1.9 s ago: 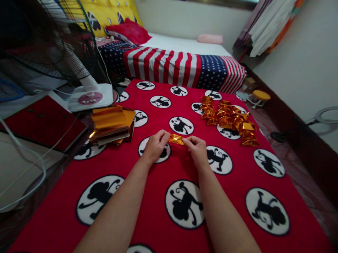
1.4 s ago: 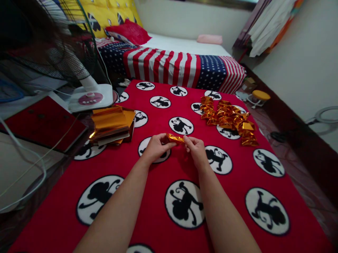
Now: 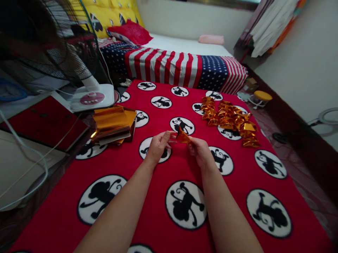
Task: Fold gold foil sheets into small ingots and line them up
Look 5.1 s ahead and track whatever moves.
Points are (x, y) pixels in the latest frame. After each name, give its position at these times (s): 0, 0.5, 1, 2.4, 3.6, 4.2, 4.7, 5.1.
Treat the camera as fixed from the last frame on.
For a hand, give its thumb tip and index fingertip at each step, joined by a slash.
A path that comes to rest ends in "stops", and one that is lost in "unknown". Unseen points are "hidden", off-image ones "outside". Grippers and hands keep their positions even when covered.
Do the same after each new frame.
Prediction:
folded gold foil ingot: (183, 137) (176, 137) (172, 138) (175, 140) stops
left hand: (170, 131)/(176, 132) (172, 135)/(173, 132) (167, 132)/(168, 132) (170, 135)/(169, 140) (171, 137)/(169, 145) stops
right hand: (188, 137)/(190, 143) (185, 137)/(184, 144) (179, 140)/(179, 142) (181, 140)/(180, 146) (183, 140)/(183, 146) stops

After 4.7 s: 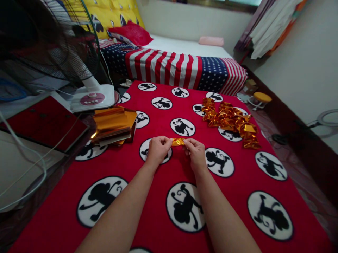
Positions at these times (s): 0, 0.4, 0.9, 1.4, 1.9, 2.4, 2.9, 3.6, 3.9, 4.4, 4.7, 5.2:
folded gold foil ingot: (178, 142) (178, 142) (178, 142) (177, 141) (177, 141) (178, 140) (180, 141) (178, 140) (176, 140) (178, 137) (178, 136) (178, 134)
left hand: (172, 138)/(170, 146) (172, 139)/(170, 146) (172, 139)/(171, 145) (173, 138)/(171, 145) (171, 136)/(170, 144) (171, 135)/(171, 139) (173, 137)/(174, 139) (172, 137)/(172, 139) stops
right hand: (184, 140)/(183, 146) (184, 140)/(184, 146) (183, 140)/(184, 147) (183, 141)/(184, 147) (183, 141)/(184, 147) (186, 139)/(186, 139) (188, 139)/(187, 141) (186, 139)/(186, 140) (185, 140)/(184, 145) (187, 139)/(186, 143) (186, 139)/(187, 138) (189, 139)/(188, 138)

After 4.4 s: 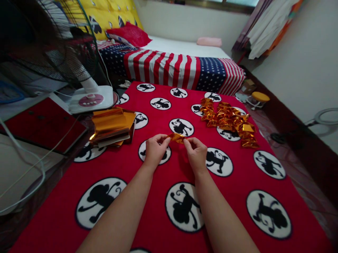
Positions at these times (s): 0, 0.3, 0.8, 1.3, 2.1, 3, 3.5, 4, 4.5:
folded gold foil ingot: (177, 138) (176, 136) (177, 134) (204, 130) (243, 140) (253, 146) stops
left hand: (170, 138)/(169, 138) (168, 137)/(167, 137) (170, 140)/(169, 138) (171, 137)/(169, 136) (171, 136)/(169, 136) (169, 136)/(169, 135) (154, 130)/(156, 129) (119, 132)/(120, 133) (118, 131)/(116, 131)
right hand: (185, 139)/(185, 143) (185, 140)/(186, 138) (188, 139)/(186, 138) (217, 132)/(214, 133) (237, 137)/(240, 134) (181, 140)/(178, 140) stops

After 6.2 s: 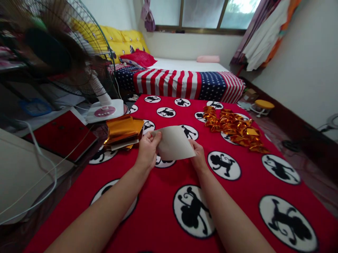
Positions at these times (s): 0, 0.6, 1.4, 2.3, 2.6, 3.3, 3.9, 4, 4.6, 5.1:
gold foil sheet with white back: (175, 143) (183, 148) (181, 143) (177, 143) (178, 144) (179, 146) stops
left hand: (164, 132)/(159, 133) (166, 139)/(169, 138) (177, 149)/(176, 146) (175, 146)/(172, 142) (175, 147)/(163, 133) (173, 145)/(172, 148) (173, 145)/(171, 150) (173, 145)/(172, 150) (172, 145)/(171, 145) (170, 144)/(168, 150)
right hand: (188, 141)/(182, 144) (193, 140)/(195, 135) (188, 148)/(186, 140) (183, 147)/(189, 146) (184, 144)/(186, 139) (184, 146)/(183, 145) (185, 144)/(183, 146) (185, 144)/(183, 146) (186, 144)/(186, 147) (186, 144)/(187, 148)

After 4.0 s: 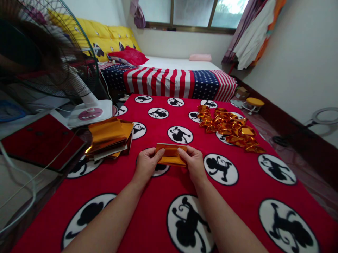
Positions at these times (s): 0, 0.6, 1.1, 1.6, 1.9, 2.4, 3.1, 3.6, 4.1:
gold foil sheet with white back: (171, 155) (169, 155) (170, 156) (170, 156) (170, 156) (170, 159) (170, 160) (166, 158) (173, 161)
left hand: (165, 150)/(164, 155) (164, 150)/(164, 150) (161, 149)/(159, 156) (161, 150)/(159, 157) (161, 149)/(159, 157) (161, 153)/(161, 155) (162, 157)/(167, 160) (167, 160)/(167, 159) (162, 154)/(165, 155)
right hand: (178, 149)/(177, 151) (179, 149)/(180, 152) (179, 149)/(180, 153) (180, 149)/(181, 154) (180, 148)/(181, 153) (179, 151)/(179, 157) (178, 154)/(180, 157) (162, 151)/(166, 141) (149, 158)/(158, 141)

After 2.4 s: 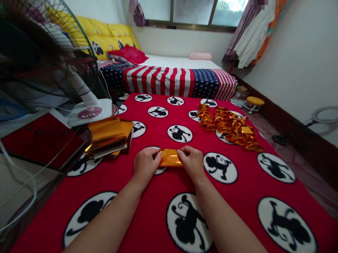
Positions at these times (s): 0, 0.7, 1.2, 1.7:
left hand: (160, 152)/(161, 153) (161, 156)/(167, 158) (167, 159)/(167, 157) (162, 153)/(164, 154)
right hand: (179, 150)/(179, 156) (178, 152)/(179, 156) (161, 150)/(165, 139) (148, 156)/(157, 140)

